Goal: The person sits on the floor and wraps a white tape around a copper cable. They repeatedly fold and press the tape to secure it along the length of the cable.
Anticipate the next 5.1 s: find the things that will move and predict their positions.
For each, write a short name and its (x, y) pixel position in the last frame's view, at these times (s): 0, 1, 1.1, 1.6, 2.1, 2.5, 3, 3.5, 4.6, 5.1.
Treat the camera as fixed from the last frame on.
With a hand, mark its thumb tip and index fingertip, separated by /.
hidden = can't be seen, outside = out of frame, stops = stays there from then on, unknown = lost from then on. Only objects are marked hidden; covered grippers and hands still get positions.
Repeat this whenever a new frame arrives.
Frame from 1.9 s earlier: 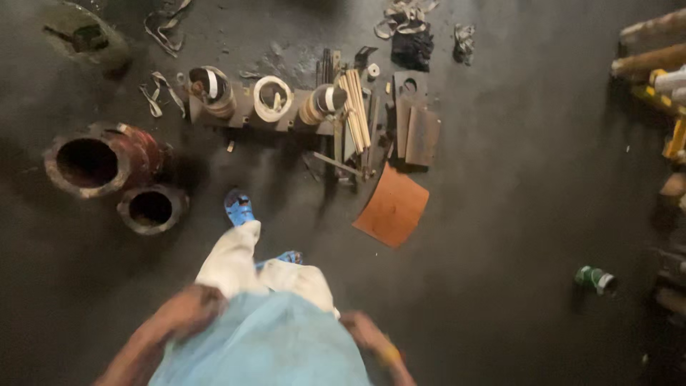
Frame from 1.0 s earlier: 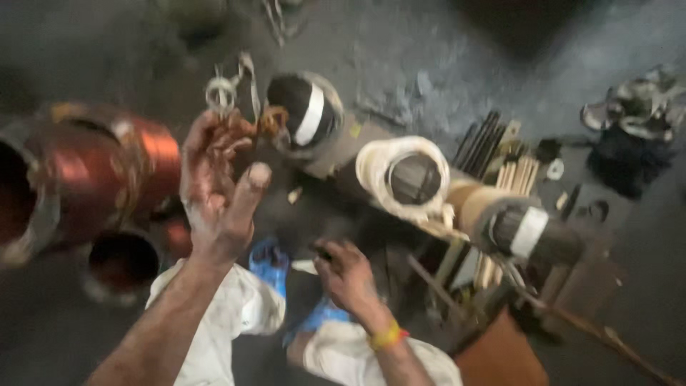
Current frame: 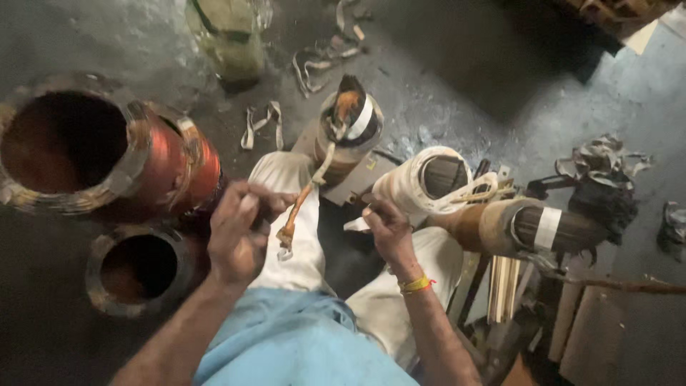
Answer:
white tape roll: (368, 218) (354, 263) (363, 269) (323, 183) (321, 189) (320, 193) (318, 198) (301, 251) (290, 259) (286, 257)
long copper cable with ring lug: (302, 197) (299, 207) (299, 206) (294, 210) (299, 209) (294, 206) (287, 207) stops
left hand: (250, 207)/(268, 202) (287, 253)/(288, 242) (291, 256)/(294, 251) (280, 255)/(291, 246) (275, 258)/(290, 258) (271, 237)/(281, 226) (257, 234)/(261, 235) (223, 230)/(235, 234) (266, 256)/(260, 229) (264, 231)/(280, 224)
right hand: (367, 220)/(368, 208) (351, 257)/(344, 253) (362, 257)/(351, 260) (324, 154)/(314, 163) (329, 166)/(320, 177) (316, 169)/(314, 182) (320, 173)/(316, 190) (301, 246)/(298, 248) (284, 243)/(278, 245) (282, 238)/(288, 232)

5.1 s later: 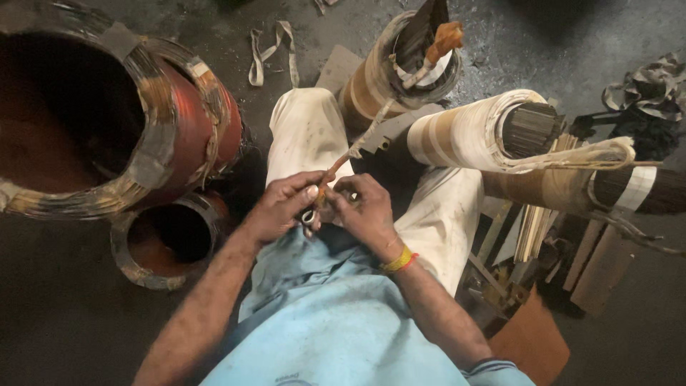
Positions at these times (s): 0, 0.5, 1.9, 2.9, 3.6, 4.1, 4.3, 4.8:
white tape roll: (341, 217) (340, 216) (403, 192) hidden hidden hidden hidden hidden
long copper cable with ring lug: (342, 161) (340, 164) (366, 161) stops
short cloth-wrapped copper cable: (420, 73) (420, 73) (409, 74) (404, 110) (408, 115) stops
orange paper scrap: (445, 40) (445, 40) (445, 40) (380, 149) (356, 164) (335, 164) (347, 171) (239, 14)
left hand: (317, 191)/(332, 179) (316, 201)/(304, 201) (391, 105)/(394, 112) (401, 158)/(390, 144) (366, 156)/(377, 179) (326, 160)/(335, 184) (354, 186)/(361, 205) (320, 126)/(269, 71)
right hand: (333, 194)/(338, 187) (335, 203)/(335, 197) (416, 178)/(413, 163) (382, 188)/(414, 152) (399, 206)/(402, 193) (419, 186)/(421, 175) (408, 188)/(410, 179) (437, 193)/(429, 183)

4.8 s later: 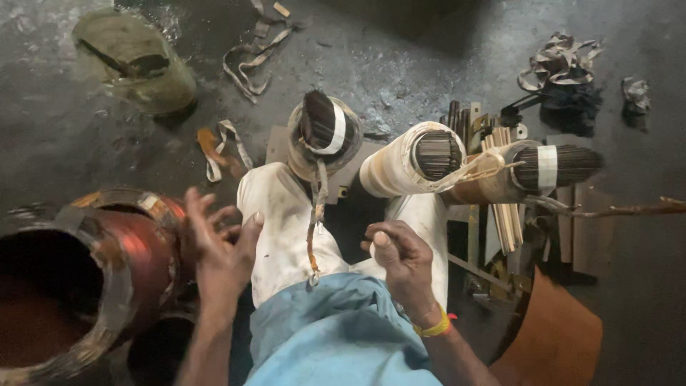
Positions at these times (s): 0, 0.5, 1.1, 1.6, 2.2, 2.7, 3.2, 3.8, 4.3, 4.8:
white tape roll: hidden (377, 250) (367, 204) (362, 170) (355, 176) (351, 170) (360, 172) (369, 175) (371, 183) (376, 178)
short cloth-wrapped copper cable: (322, 193) (322, 193) (322, 193) (322, 193) (322, 193) (322, 193) (304, 177) hidden hidden (324, 161)
left hand: (256, 218)/(202, 190) (359, 302)/(353, 228) (292, 202)/(291, 171) (295, 172)/(307, 164) (296, 176)/(314, 153) (296, 176)/(313, 154) (302, 168)/(309, 152) (308, 169)/(304, 160) (309, 169)/(310, 154) (325, 164)/(325, 155)
right hand: (377, 236)/(370, 228) (397, 270)/(383, 227) (368, 220)/(378, 190) (360, 180)/(362, 160) (352, 189)/(343, 174) (336, 193)/(338, 167) (328, 165)/(338, 164) (372, 178)/(370, 162) (374, 183)/(370, 168) (375, 176)/(373, 163)

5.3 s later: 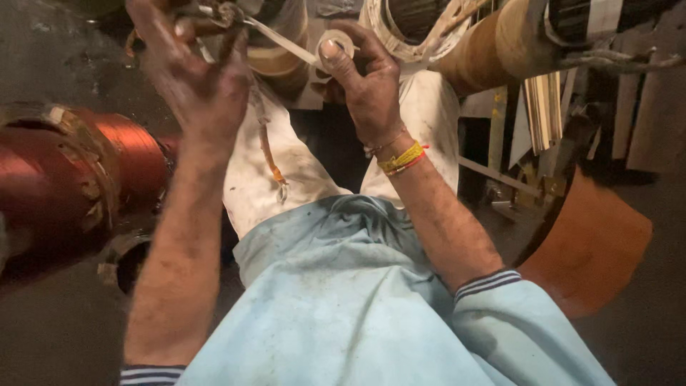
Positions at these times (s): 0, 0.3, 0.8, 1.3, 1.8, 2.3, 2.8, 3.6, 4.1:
white tape roll: (334, 48) (337, 50) (335, 52) (333, 72) (290, 111) (250, 93) (204, 72) outside outside
short cloth-wrapped copper cable: (223, 15) (220, 17) (225, 39) (238, 60) (234, 53) (237, 56) (248, 59) (215, 40) (215, 40)
left hand: (237, 30)/outside (247, 27)/outside (240, 30)/(196, 24) (247, 22)/(241, 20) (240, 13)/(235, 29) (265, 35)/(236, 25) (193, 74)/(187, 54) (118, 4)/outside outside
right hand: (328, 52)/(329, 30) (331, 51)/(330, 30) (331, 56)/(332, 31) (330, 76)/(329, 51) (284, 116)/(284, 88) (233, 112)/(227, 104) (221, 75)/(209, 84) (263, 103)/(247, 56) outside

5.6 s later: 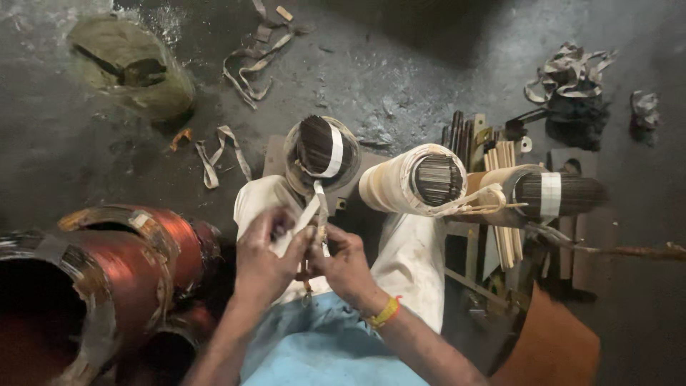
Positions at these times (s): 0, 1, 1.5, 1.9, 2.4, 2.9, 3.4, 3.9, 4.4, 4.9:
white tape roll: (279, 242) (363, 170) (300, 239) (285, 212) (357, 182) (304, 239) (283, 207) (387, 194) (311, 229) (284, 214)
left hand: (311, 229)/(291, 208) (370, 184)/(359, 142) (322, 243)/(307, 218) (293, 229)/(282, 211) (357, 197)/(353, 161) (318, 239)/(308, 217) (298, 218)/(289, 189) (373, 199)/(366, 147) (333, 241)/(318, 203) (299, 223)/(287, 189)
right hand: (312, 247)/(305, 234) (361, 192)/(375, 132) (326, 240)/(329, 213) (326, 246)/(316, 223) (338, 205)/(347, 149) (329, 241)/(328, 221) (348, 227)/(344, 191) (373, 220)/(393, 170) (324, 241)/(321, 218) (349, 233)/(350, 191)

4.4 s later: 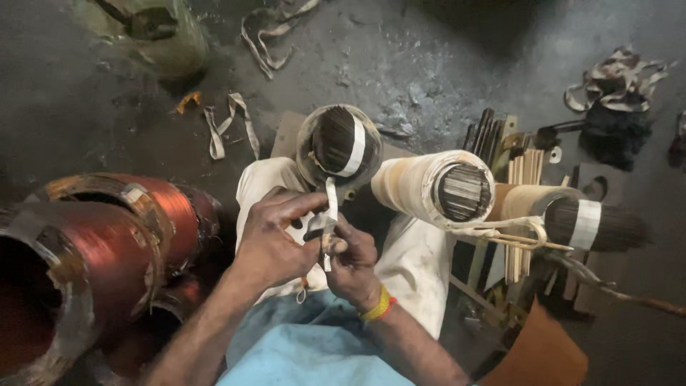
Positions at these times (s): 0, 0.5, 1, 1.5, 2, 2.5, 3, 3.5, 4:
white tape roll: (313, 228) (285, 215) (382, 231) (305, 228) (276, 213) (369, 223) (381, 251) (301, 239) (263, 233)
left hand: (336, 244)/(325, 201) (301, 226)/(292, 188) (323, 194)/(324, 156) (342, 241)/(333, 199) (283, 233)/(283, 197) (368, 261)/(390, 181) (332, 249)/(328, 214) (311, 246)/(326, 209) (277, 254)/(274, 227)
right hand: (326, 241)/(326, 216) (355, 241)/(363, 195) (369, 245)/(388, 210) (332, 235)/(329, 231) (335, 244)/(343, 207) (337, 247)/(410, 186) (377, 269)/(383, 238) (324, 253)/(326, 228) (347, 251)/(355, 208)

